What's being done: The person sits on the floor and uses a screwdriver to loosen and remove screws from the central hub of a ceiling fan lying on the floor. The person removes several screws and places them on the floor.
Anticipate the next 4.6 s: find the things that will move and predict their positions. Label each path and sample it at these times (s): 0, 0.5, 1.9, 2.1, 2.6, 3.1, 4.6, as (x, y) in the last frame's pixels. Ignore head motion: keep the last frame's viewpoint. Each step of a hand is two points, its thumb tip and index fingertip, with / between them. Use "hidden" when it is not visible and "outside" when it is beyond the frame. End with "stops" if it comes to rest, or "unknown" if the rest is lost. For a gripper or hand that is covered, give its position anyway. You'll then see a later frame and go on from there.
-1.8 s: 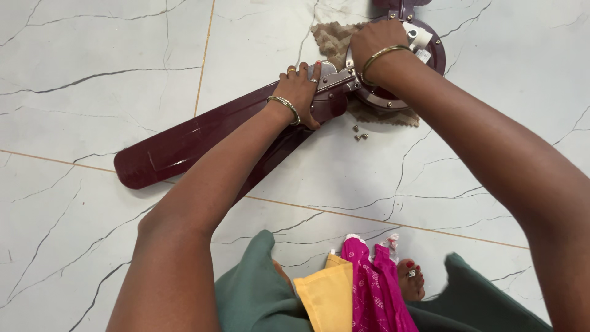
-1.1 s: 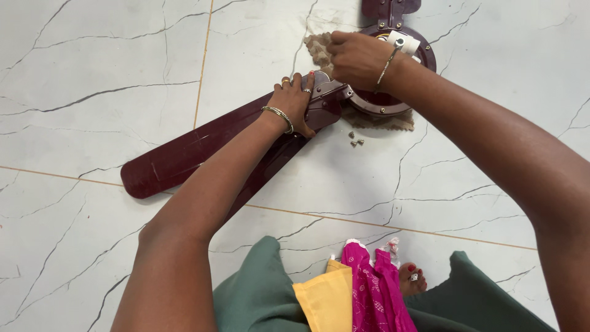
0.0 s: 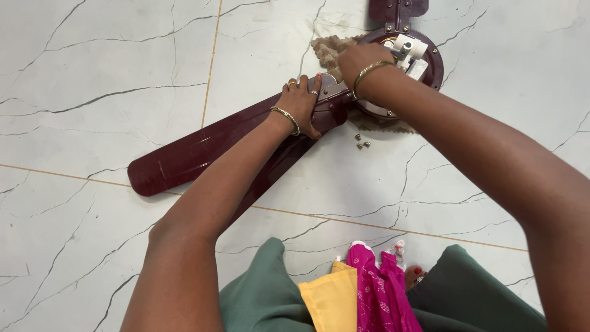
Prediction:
right hand: (353, 72)/(352, 69) (373, 77)/(375, 79) (365, 71)/(367, 68) (368, 77)/(377, 81) (351, 80)/(359, 83) (358, 73)/(371, 67) (357, 56)/(361, 54)

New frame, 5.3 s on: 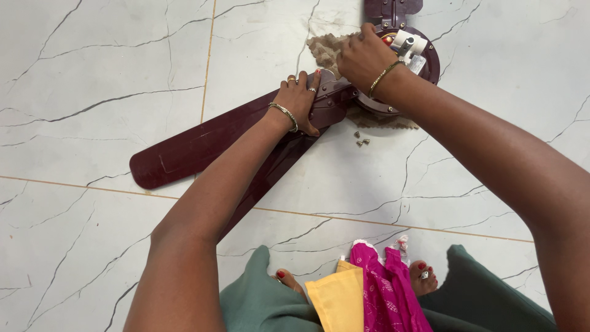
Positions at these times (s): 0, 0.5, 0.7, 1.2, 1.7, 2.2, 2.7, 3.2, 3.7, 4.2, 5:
metal screwdriver tool: hidden hidden (340, 75) (344, 66) (339, 73) (337, 72) (337, 72) (337, 75) (344, 93) (351, 109) (350, 114)
right hand: (354, 66)/(358, 58) (358, 63)/(360, 56) (344, 83)/(356, 76) (347, 81)/(353, 69) (347, 78)/(349, 70) (347, 83)/(341, 74) (354, 79)/(351, 75) (352, 78)/(348, 73) (350, 74)/(349, 71) (358, 120)/(360, 116) (360, 119)/(363, 113)

